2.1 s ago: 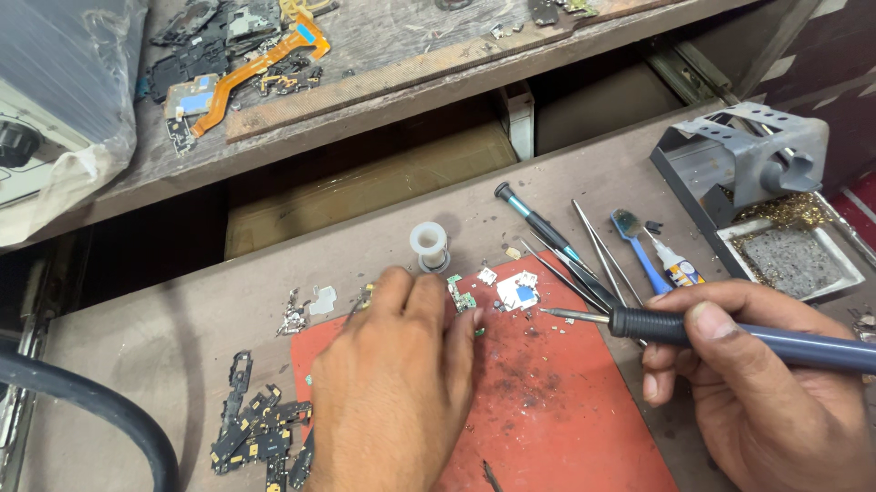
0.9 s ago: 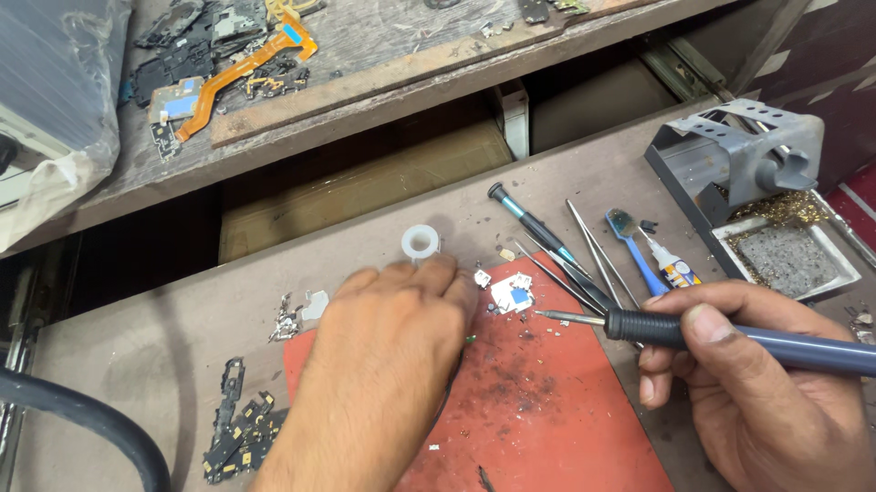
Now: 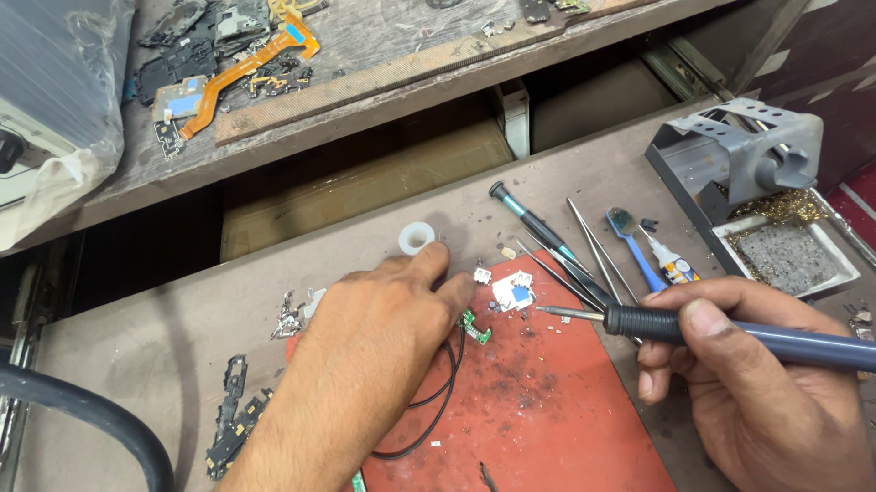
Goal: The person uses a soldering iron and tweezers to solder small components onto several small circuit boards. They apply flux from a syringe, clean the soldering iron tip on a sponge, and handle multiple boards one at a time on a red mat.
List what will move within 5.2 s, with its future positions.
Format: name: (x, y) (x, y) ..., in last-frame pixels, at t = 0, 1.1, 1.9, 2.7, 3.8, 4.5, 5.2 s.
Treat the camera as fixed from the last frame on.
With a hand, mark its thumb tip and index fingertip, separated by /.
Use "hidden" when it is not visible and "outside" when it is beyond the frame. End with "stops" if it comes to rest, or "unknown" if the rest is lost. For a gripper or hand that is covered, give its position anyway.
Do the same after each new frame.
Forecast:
blue-handled soldering iron: (712, 332) (700, 334) (691, 330) (684, 329) (560, 341) (567, 351) (565, 350)
green circuit board with black cable: (472, 327) (439, 294) (466, 342) (232, 227) (197, 306) (175, 316) (175, 316)
long black circuit board with gold pads: (238, 432) (238, 432) (238, 432) (238, 432) (238, 432) (238, 432) (253, 416)
left hand: (427, 326)/(447, 302) (407, 332)/(419, 295) (466, 389)/(414, 363) (203, 302)/(172, 312) (133, 371)/(131, 354) (148, 419)/(189, 362) (192, 481)/(222, 427)
right hand: (711, 317)/(660, 306) (694, 319)/(654, 305) (696, 319)/(654, 306) (691, 316)/(649, 301) (521, 347)/(504, 306) (529, 353)/(515, 315) (529, 352)/(514, 316)

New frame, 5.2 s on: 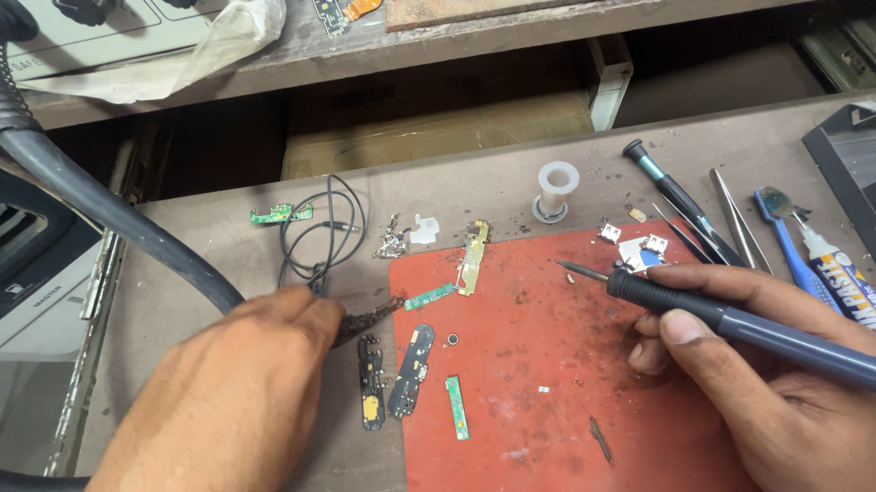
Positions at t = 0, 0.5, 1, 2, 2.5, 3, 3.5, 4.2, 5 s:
blue-handled soldering iron: (723, 320) (725, 321) (726, 321) (736, 324) (837, 326) (825, 329) (823, 338) (818, 339) (815, 335)
dark grey circuit board: hidden (353, 289) (346, 317) (356, 285) (476, 307) (591, 329) (595, 318) (595, 318) (584, 307)
left hand: (292, 371)/(320, 329) (316, 318)/(342, 287) (296, 314)/(321, 268) (310, 313)/(317, 270) (629, 351)/(636, 309) (529, 334)/(549, 304) (534, 305)/(556, 277) (458, 249)/(478, 227) (569, 322)/(568, 296)
right hand: (678, 315)/(658, 278) (679, 316)/(661, 275) (680, 320)/(663, 278) (685, 318)/(670, 275) (800, 323)/(781, 269) (782, 325)/(764, 279) (770, 328)/(754, 285) (765, 332)/(749, 287) (773, 327)/(744, 304)

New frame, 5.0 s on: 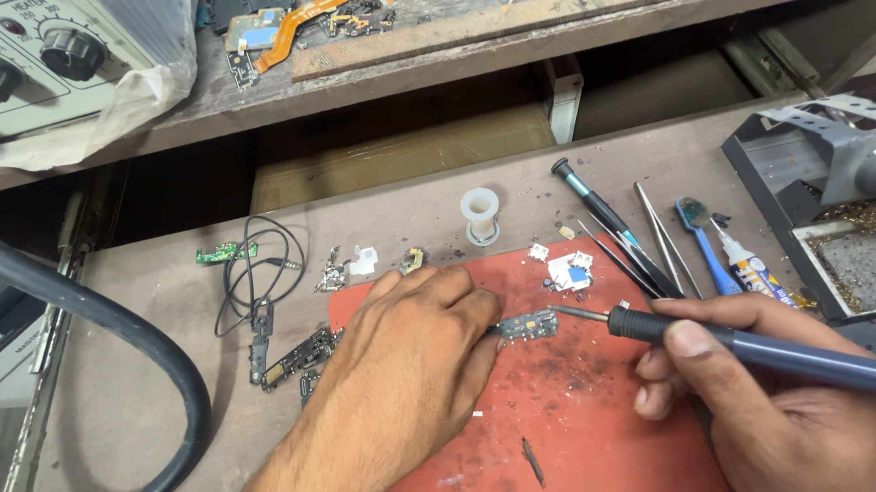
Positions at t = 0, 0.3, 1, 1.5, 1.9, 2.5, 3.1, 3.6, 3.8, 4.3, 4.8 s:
blue-handled soldering iron: (725, 342) (747, 334) outside outside outside (761, 329) (756, 337) (742, 350) (716, 359) (629, 382) (625, 384)
flux paste syringe: (757, 277) (757, 277) (757, 277) outside (662, 156) (473, 271) (484, 323) (490, 326) (442, 270) (440, 266) (449, 268)
left hand: (490, 349)/(490, 323) (478, 306)/(483, 286) (760, 258)/(809, 251) (797, 239)/(839, 242) (613, 234)/(667, 65) (489, 350)/(355, 120) (486, 390)/(471, 203) (507, 385)/(438, 212) (464, 328)/(332, 180) (468, 304)/(335, 184) (480, 305)/(351, 192)
right hand: (688, 336)/(665, 315) (735, 326)/(699, 310) outside outside outside (712, 313)/(686, 287) (702, 324)/(680, 293) (685, 339)/(668, 307) (656, 340)/(630, 303) (593, 379)/(582, 334) (589, 382)/(573, 334)

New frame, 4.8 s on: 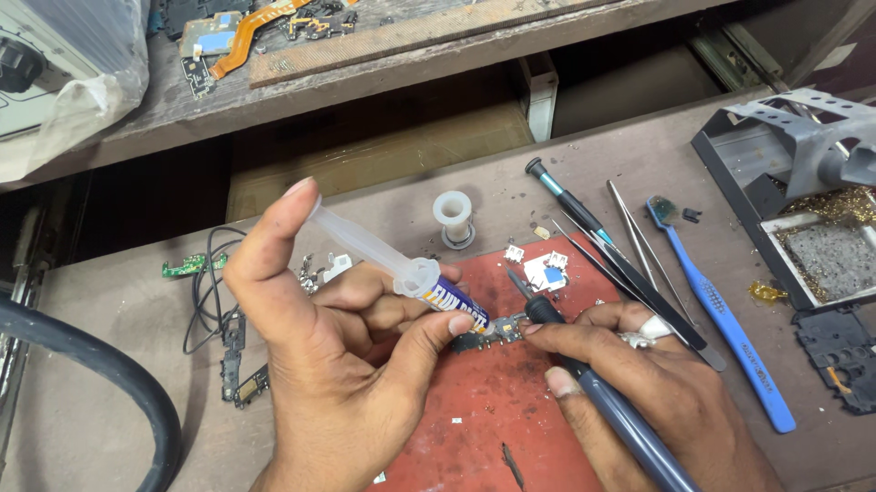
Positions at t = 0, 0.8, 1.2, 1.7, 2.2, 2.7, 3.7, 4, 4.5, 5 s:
blue-handled soldering iron: (595, 385) (594, 385) (592, 385) (593, 384) (591, 383) (592, 383) (591, 384) (590, 384) (604, 383) (616, 374)
flux paste syringe: (413, 276) (417, 284) (417, 284) (421, 288) (419, 290) (406, 294) (411, 296) (412, 294) (379, 274) (401, 266)
left hand: (445, 312)/(305, 202) (443, 324)/(308, 214) (446, 319)/(307, 214) (448, 322)/(315, 221) (443, 322)/(307, 218) (434, 324)/(286, 225) (436, 323)/(298, 223) (441, 330)/(302, 224) (411, 304)/(245, 187) (427, 307)/(285, 186)
right hand: (560, 384)/(544, 337) (557, 380)/(544, 336) (557, 382)/(545, 337) (557, 380)/(544, 335) (556, 380)/(544, 336) (561, 379)/(545, 335) (557, 380)/(545, 336) (558, 380)/(545, 336) (565, 381)/(551, 322) (567, 367)/(559, 309)

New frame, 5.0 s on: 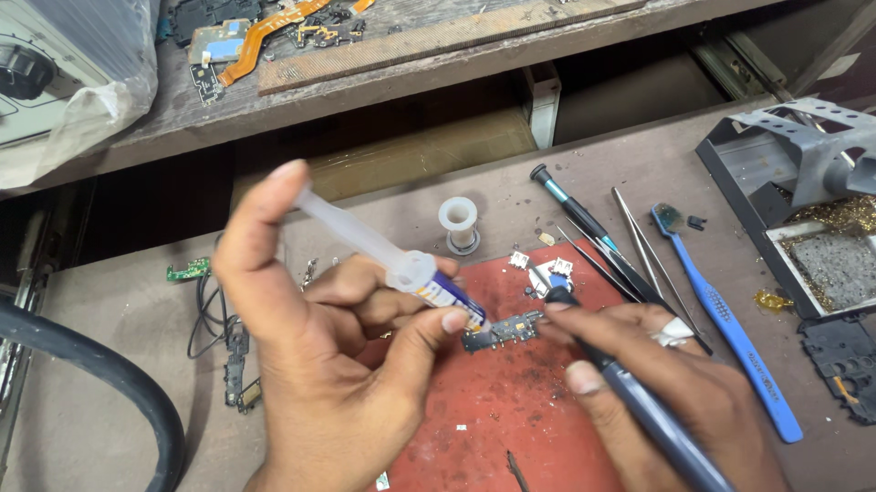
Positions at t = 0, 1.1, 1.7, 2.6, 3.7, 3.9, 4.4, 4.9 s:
blue-handled soldering iron: (623, 380) (601, 386) (600, 387) (601, 389) (655, 369) (652, 367) (621, 379) (619, 378)
flux paste syringe: (409, 269) (447, 292) (437, 289) (429, 287) (424, 282) (420, 277) (477, 249) (481, 253)
left hand: (435, 311)/(294, 188) (467, 324)/(347, 219) (453, 319)/(332, 216) (451, 316)/(323, 206) (448, 318)/(321, 208) (446, 314)/(303, 199) (486, 283)/(384, 152) (486, 290)/(389, 165)
right hand: (573, 372)/(565, 313) (559, 381)/(550, 326) (563, 383)/(550, 327) (564, 384)/(551, 327) (602, 354)/(591, 297) (603, 352)/(589, 294) (577, 371)/(564, 317) (575, 370)/(560, 305)

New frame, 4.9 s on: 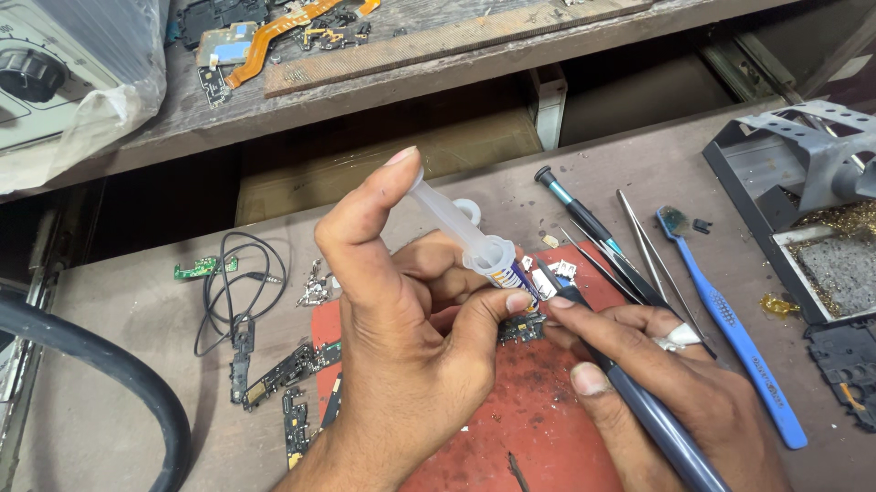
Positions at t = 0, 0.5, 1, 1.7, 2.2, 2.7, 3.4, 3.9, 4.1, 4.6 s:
blue-handled soldering iron: (624, 381) (619, 383) (617, 385) (617, 385) (618, 386) (620, 386) (711, 385) (775, 383) (803, 381) outside
flux paste syringe: (487, 254) (477, 253) (489, 258) (479, 256) (490, 259) (460, 237) (500, 225) (574, 244) (568, 239) (519, 246)
left hand: (491, 291)/(396, 166) (481, 290)/(385, 172) (490, 293)/(403, 170) (475, 298)/(385, 181) (482, 305)/(402, 190) (446, 285)/(358, 127) (459, 283)/(494, 191) (521, 283)/(536, 258) (506, 281)/(534, 235) (776, 170)/(812, 136)
right hand: (581, 373)/(566, 307) (574, 374)/(561, 317) (569, 375)/(560, 317) (571, 377)/(560, 322) (569, 376)/(562, 319) (574, 376)/(565, 322) (657, 362)/(652, 296) (733, 363)/(723, 286) (783, 383)/(781, 292) outside

